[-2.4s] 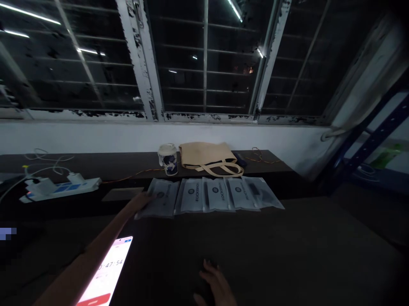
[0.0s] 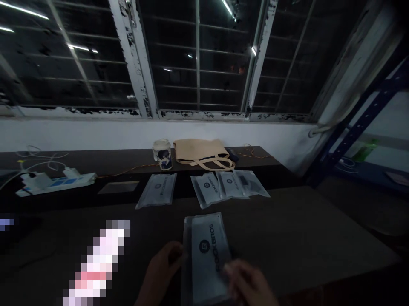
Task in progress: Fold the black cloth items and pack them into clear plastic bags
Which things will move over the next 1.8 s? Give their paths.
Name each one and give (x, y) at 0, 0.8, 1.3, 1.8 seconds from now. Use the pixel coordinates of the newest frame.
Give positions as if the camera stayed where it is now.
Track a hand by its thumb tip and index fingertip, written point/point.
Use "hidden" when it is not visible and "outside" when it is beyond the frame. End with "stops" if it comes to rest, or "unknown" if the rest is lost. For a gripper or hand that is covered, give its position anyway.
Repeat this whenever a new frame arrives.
clear plastic bag with logo: (206, 257) (235, 252) (230, 253) (224, 263)
black cloth item: hidden (172, 255) (174, 244) (173, 243)
left hand: (185, 250)/(185, 250) (164, 265)/(159, 251) (191, 235)/(188, 226) (197, 231)/(202, 235)
right hand: (228, 256)/(224, 263) (245, 227)/(247, 234) (244, 228)/(242, 234) (240, 243)/(239, 251)

